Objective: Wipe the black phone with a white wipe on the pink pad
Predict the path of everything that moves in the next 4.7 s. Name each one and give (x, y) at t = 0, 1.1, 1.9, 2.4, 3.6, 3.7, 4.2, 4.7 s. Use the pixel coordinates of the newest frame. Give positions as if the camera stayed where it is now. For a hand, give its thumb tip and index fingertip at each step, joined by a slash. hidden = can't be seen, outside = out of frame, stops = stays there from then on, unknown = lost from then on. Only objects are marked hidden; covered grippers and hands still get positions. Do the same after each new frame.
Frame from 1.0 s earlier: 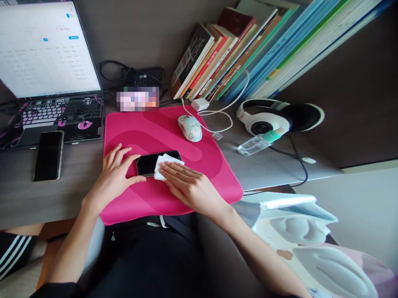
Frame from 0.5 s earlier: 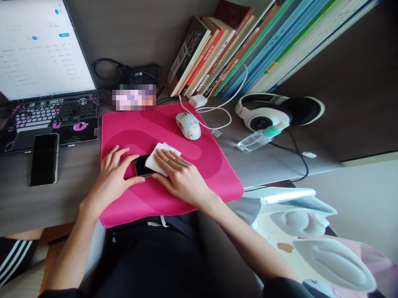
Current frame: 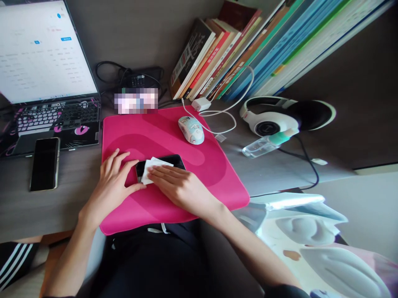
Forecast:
white wipe: (155, 171) (201, 155) stops
left hand: (142, 183)/(140, 161) (139, 180)/(149, 166) (138, 183)/(149, 168) (138, 183)/(148, 169) (145, 186)/(145, 166) (146, 186)/(145, 164) (146, 185)/(141, 162) (147, 186)/(139, 162)
right hand: (160, 182)/(148, 176) (173, 178)/(166, 160) (172, 178)/(165, 160) (172, 179)/(166, 161) (174, 178)/(171, 153) stops

